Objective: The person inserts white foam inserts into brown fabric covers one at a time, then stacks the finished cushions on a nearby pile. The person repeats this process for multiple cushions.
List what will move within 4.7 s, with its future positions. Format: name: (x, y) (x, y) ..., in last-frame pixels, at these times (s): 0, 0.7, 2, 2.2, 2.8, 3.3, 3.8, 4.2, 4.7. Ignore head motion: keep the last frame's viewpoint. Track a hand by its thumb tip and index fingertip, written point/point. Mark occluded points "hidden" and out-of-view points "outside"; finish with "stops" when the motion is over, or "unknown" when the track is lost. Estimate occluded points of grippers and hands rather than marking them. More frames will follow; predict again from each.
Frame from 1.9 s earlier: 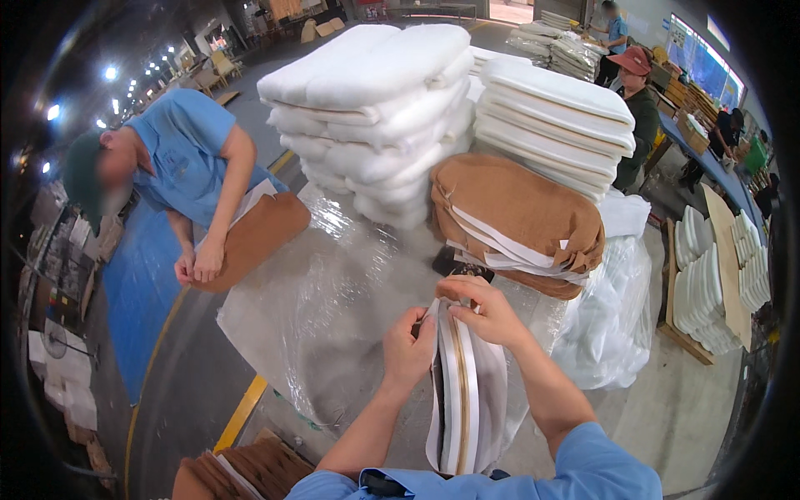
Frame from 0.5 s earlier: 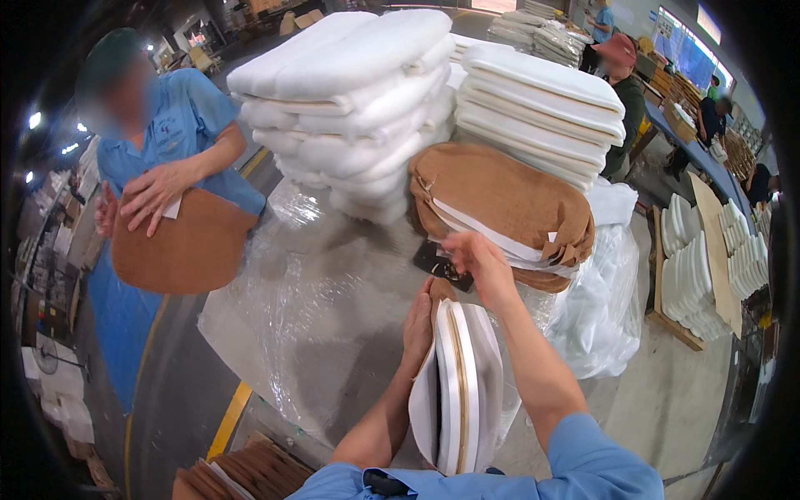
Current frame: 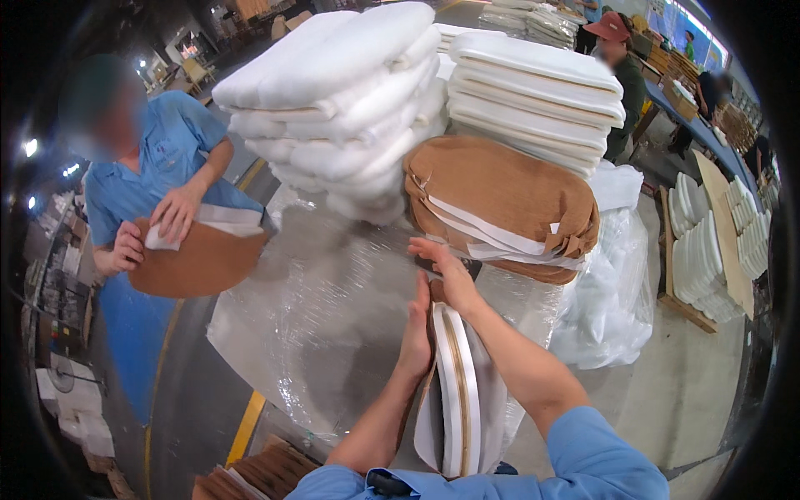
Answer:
brown-covered foam cushion: (458, 381) (461, 383) (449, 380) (441, 381) (463, 373) (462, 369) (445, 397) (472, 384) (484, 390)
left hand: (415, 303)/(421, 275) (428, 290)/(425, 284) (408, 256)/(411, 242) (401, 262)/(406, 246) (376, 230)/(380, 210) (434, 203)/(463, 215) (419, 243)/(444, 236) (464, 415)/(468, 398) (400, 435)/(390, 419)
right hand: (438, 248)/(411, 243) (440, 303)/(432, 295) (426, 236)/(408, 220) (415, 258)/(409, 237) (433, 306)/(414, 292) (421, 302)/(408, 297) (420, 315)/(412, 308) (461, 249)/(442, 273) (592, 293)/(558, 285)

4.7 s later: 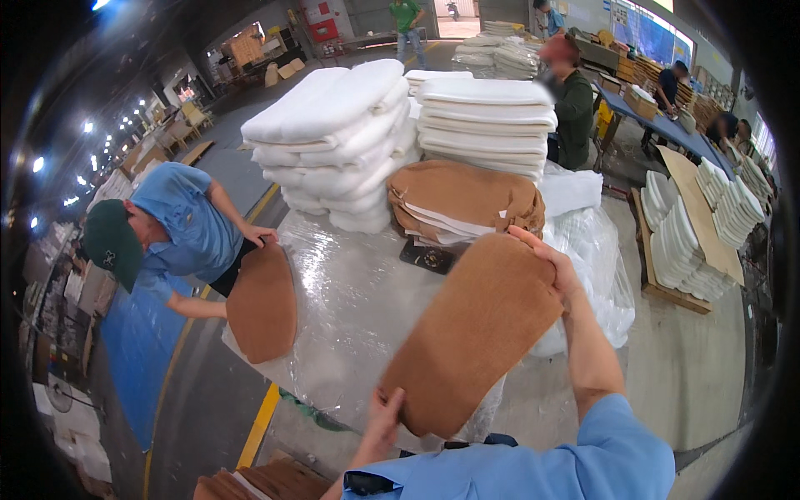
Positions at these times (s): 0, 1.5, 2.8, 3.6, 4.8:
brown-covered foam cushion: (472, 335) (459, 413) (462, 371) (494, 354) (448, 359)
left hand: (405, 389)/(397, 381) (436, 393)/(428, 395) (334, 382)/(368, 376) (465, 395)/(441, 341) (353, 289)/(362, 273)
right hand: (544, 242)/(520, 243) (494, 353)/(491, 358) (582, 297)/(545, 318) (574, 267)/(540, 284) (516, 366)/(504, 393)

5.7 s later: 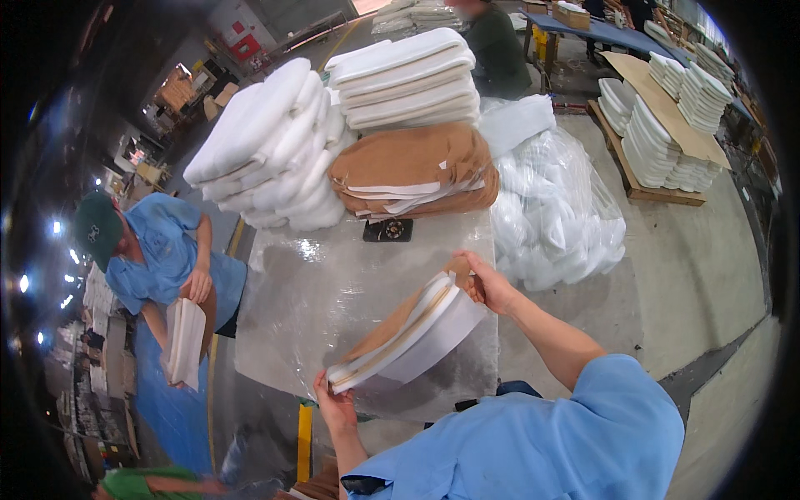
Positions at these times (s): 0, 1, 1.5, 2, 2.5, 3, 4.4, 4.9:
brown-covered foam cushion: (406, 331) (457, 322) (466, 307) (447, 308) (454, 313) (452, 303) (445, 287) (467, 313)
left hand: (320, 378)/(323, 369) (460, 327)/(443, 303) (425, 252)/(439, 244) (423, 218)/(438, 218) (418, 217)/(423, 213) (431, 243)/(425, 232) (466, 182)/(487, 201) (460, 325)/(466, 326)
right hand: (471, 251)/(454, 256) (445, 256)/(445, 249) (479, 193)/(462, 195) (440, 200)/(424, 203) (433, 209)/(428, 202) (436, 232)/(429, 223) (434, 244)/(435, 250) (486, 224)/(477, 233)

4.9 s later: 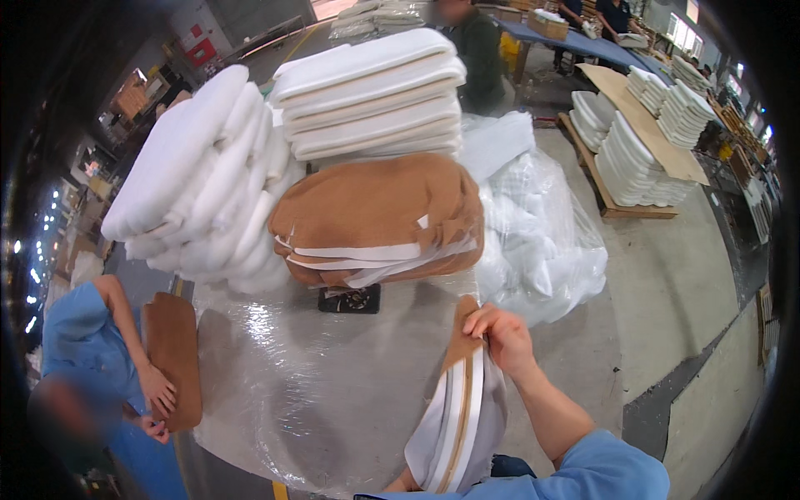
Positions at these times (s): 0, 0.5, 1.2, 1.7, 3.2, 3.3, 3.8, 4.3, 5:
brown-covered foam cushion: (458, 406) (471, 416) (412, 455) (419, 460) hidden hidden hidden hidden hidden
left hand: (443, 405)/(447, 399) (422, 461)/(419, 453) outside/(320, 487) (345, 499)/(363, 477) unknown
right hand: (492, 318)/(476, 325) (507, 306)/(491, 311) (520, 330)/(496, 346) (524, 369)/(506, 342) unknown

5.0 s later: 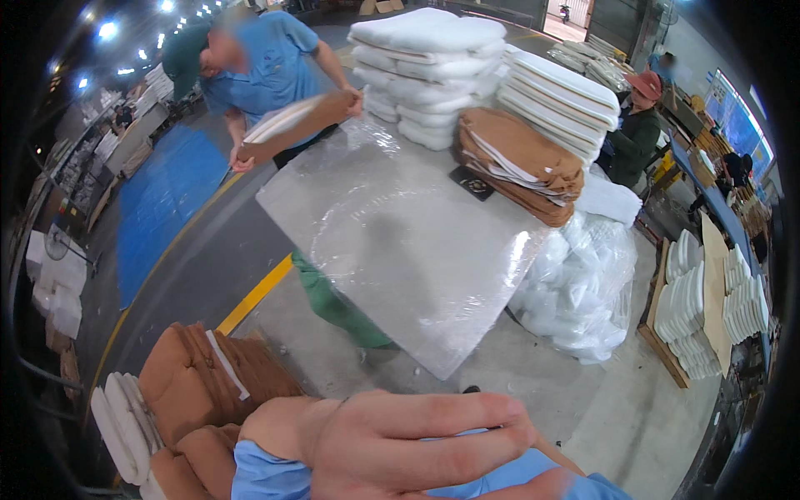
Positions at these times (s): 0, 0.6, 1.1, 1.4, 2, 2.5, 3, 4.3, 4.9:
white foam insert: (566, 81) (566, 81) (566, 81) (566, 81) (566, 81) (561, 74) (567, 68) (442, 303) (433, 314)
left hand: outside (645, 315)/(643, 308) (623, 216)/(629, 198) (601, 202)/(614, 190) (461, 229)/(452, 224) (434, 254)/(425, 246) (435, 257)/(426, 248) (339, 322)/(356, 325) (341, 333)/(353, 338)
right hand: (487, 406)/(487, 399) (546, 359)/(544, 359) (564, 302)/(561, 303) (608, 179)/(603, 183) (610, 106)/(607, 111) (607, 90)/(604, 101) (591, 72)/(590, 79) (519, 290)/(510, 273) (519, 281)/(506, 292)

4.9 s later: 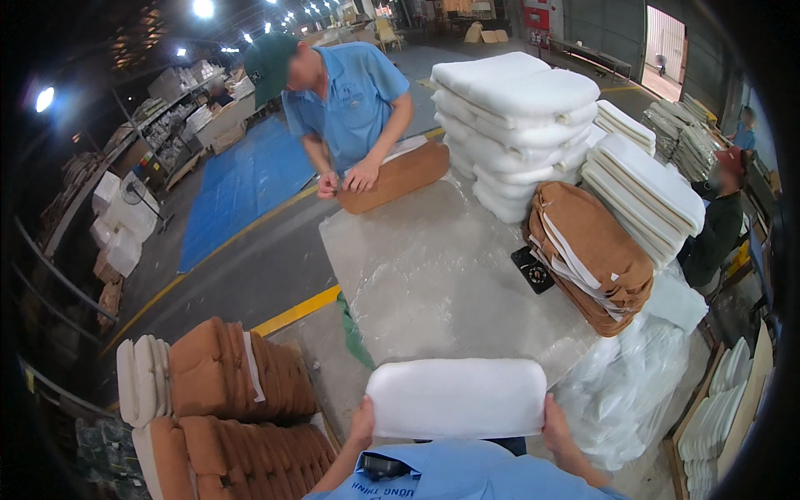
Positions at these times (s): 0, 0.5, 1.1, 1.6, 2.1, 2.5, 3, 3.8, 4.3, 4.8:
white foam insert: (456, 397) (459, 400) (462, 400) (462, 401) (462, 400) (461, 386) (456, 378) (465, 386) (462, 389) (463, 392)
brown fabric cover: (592, 247) (592, 247) (592, 247) (592, 247) (592, 247) (592, 247) (592, 247) (592, 247) (598, 241) (583, 293)
left hand: (363, 387)/(375, 392) (352, 382)/(369, 388) (353, 365)/(367, 376) (346, 379)/(360, 387) (350, 368)/(360, 374) (354, 351)/(368, 357) (358, 345)/(363, 346) (477, 403)/(472, 373) (477, 408)/(474, 379) (474, 412)/(477, 385)
right hand: (553, 393)/(538, 397) (556, 373)/(540, 382) (559, 351)/(545, 364) (573, 387)/(556, 394) (561, 366)/(549, 378) (561, 362)/(549, 366) (554, 366)/(542, 376) (612, 303)/(612, 301) (623, 271)/(628, 269) (558, 357)/(565, 356)

